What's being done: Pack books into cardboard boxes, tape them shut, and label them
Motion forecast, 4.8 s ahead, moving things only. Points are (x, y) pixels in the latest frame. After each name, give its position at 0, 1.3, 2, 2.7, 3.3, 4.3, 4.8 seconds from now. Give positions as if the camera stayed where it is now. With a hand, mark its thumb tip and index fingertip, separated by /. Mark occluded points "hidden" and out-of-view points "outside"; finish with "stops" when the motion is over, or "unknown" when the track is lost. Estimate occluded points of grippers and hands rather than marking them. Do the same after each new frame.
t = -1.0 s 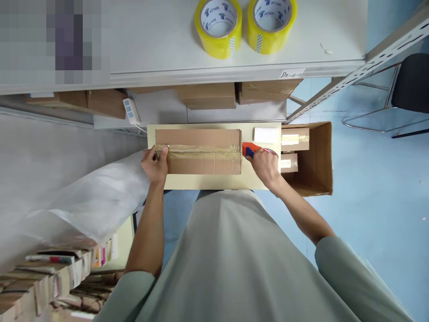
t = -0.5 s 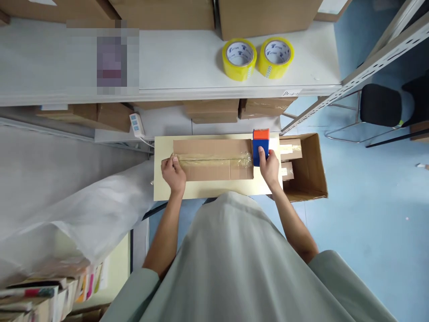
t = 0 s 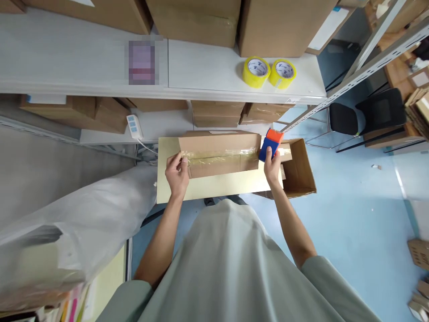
taped cardboard box: (220, 155) (211, 158) (211, 158) (211, 158) (211, 158) (211, 161) (209, 158)
orange and blue tape dispenser: (271, 146) (262, 191) (266, 201) (272, 191) (263, 180) (265, 186) (258, 185)
left hand: (185, 157)/(185, 154) (222, 199)/(219, 196) (258, 201)/(257, 198) (236, 195)/(234, 196) (227, 183)/(226, 184) (234, 176)/(234, 177) (225, 178)/(226, 183)
right hand: (270, 146)/(268, 152) (263, 194)/(265, 195) (270, 208)/(267, 199) (272, 197)/(274, 189) (263, 186)/(266, 178) (262, 190)/(267, 187) (257, 192)/(260, 188)

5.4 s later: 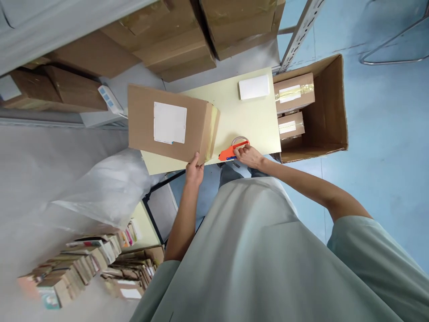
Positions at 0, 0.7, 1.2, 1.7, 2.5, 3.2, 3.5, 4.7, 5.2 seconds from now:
taped cardboard box: (172, 124) (175, 125) (174, 124) (172, 126) (170, 131) (167, 137) (167, 137) (167, 139) (177, 128)
orange and blue tape dispenser: (234, 150) (247, 126) (255, 119) (230, 102) (224, 142) (214, 158) (249, 129) (223, 118) (217, 156)
left hand: (197, 150)/(198, 148) (193, 158)/(189, 154) (194, 157)/(190, 155) (193, 158)/(160, 148) (204, 144)/(188, 125) (193, 125)/(184, 113) (194, 125)/(186, 113) (200, 121)/(179, 111) (209, 153)/(204, 138)
right hand: (237, 156)/(235, 150) (253, 130)/(251, 126) (256, 125)/(256, 115) (231, 107)/(232, 101) (231, 145)/(228, 144) (223, 159)/(218, 160) (255, 133)/(250, 128) (229, 125)/(227, 121) (222, 158)/(220, 160)

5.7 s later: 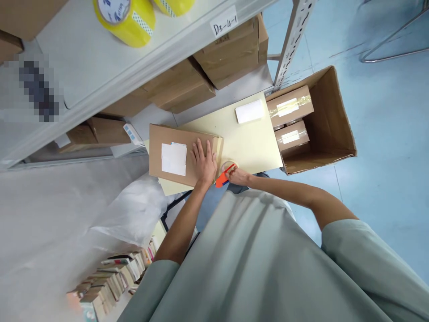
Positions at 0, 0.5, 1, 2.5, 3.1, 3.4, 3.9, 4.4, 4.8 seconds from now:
taped cardboard box: (184, 156) (183, 157) (180, 157) (144, 182) (144, 182) (164, 173) (193, 161) (206, 157) (206, 157)
orange and blue tape dispenser: (226, 174) (239, 135) (235, 140) (66, 50) (89, 59) stops
left hand: (215, 154)/(207, 142) (214, 166)/(210, 153) (215, 167)/(214, 153) (9, 107)/(26, 100) (131, 146)/(141, 139) unknown
right hand: (235, 173)/(232, 172) (244, 140)/(242, 135) (235, 147)/(236, 146) (65, 73)/(68, 49) (135, 118)/(142, 94) (208, 160)/(227, 151) (221, 155)/(229, 150) (229, 141)/(232, 135) (240, 128)/(241, 122)

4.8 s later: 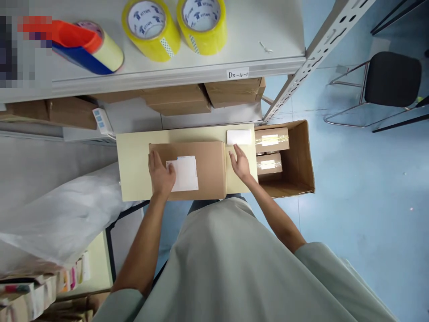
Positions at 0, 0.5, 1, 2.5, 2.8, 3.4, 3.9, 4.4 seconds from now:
white adhesive label: (239, 137) (239, 137) (239, 137) (237, 137) (238, 134) (218, 135) (218, 136) (205, 135)
left hand: (172, 163)/(157, 149) (218, 141)/(216, 129) (219, 136)/(220, 126) (223, 139)/(224, 137) (229, 122)/(227, 132) (207, 128)/(206, 131) (206, 131)/(205, 133) (199, 129)/(199, 132)
right hand: (228, 151)/(229, 145) (231, 145)/(227, 141) (233, 141)/(228, 140) (249, 139)/(243, 140) (231, 133)/(232, 124) (228, 131)/(229, 139) stops

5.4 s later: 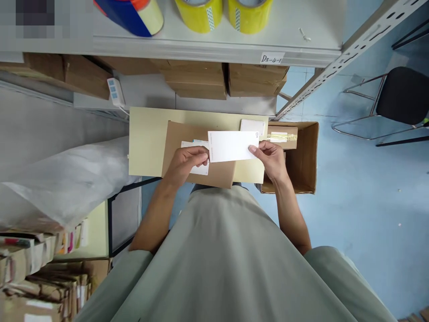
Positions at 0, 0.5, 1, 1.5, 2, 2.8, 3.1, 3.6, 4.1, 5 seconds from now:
white adhesive label: (233, 146) (240, 148) (239, 149) (211, 163) (205, 167) (147, 161) (122, 164) (85, 163) (117, 157) (185, 164)
label backing paper: hidden hidden hidden hidden hidden (139, 166) (96, 150) (53, 114) hidden hidden
left hand: (207, 155)/(206, 164) (216, 167)/(213, 173) (217, 168)/(214, 173) (217, 174)/(216, 179) (205, 182)/(206, 186) (118, 174)/(124, 176) (75, 158)/(82, 157) (35, 120)/(26, 124) (92, 147)/(98, 144) (167, 165)/(160, 161)
right hand: (250, 147)/(258, 156) (256, 148)/(264, 157) (254, 149)/(262, 158) (226, 170)/(226, 174) (204, 182)/(204, 183) (154, 167)/(167, 171) (116, 167)/(139, 172) (75, 167)/(107, 171) (112, 158)/(137, 163) (185, 170)/(196, 173)

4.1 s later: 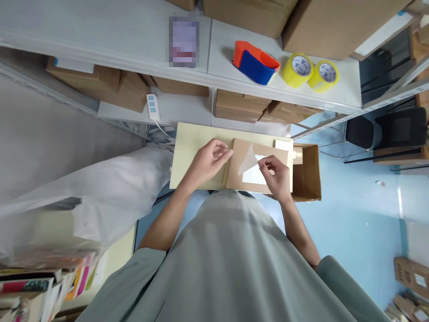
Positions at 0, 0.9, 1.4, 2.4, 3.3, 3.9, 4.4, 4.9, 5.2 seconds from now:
white adhesive label: (249, 161) (275, 169) (267, 170) (260, 175) (255, 167) stops
left hand: (234, 153)/(226, 151) (269, 169)/(254, 167) (264, 173)/(252, 171) (251, 172)/(243, 170) (243, 166)/(239, 160) stops
right hand: (259, 161)/(259, 167) (281, 173)/(276, 177) (279, 171)/(275, 177) (273, 177)/(273, 182) (270, 169)/(271, 173) (265, 171)/(264, 174) (265, 172)/(264, 174) (265, 161)/(265, 164) (263, 172)/(263, 175)

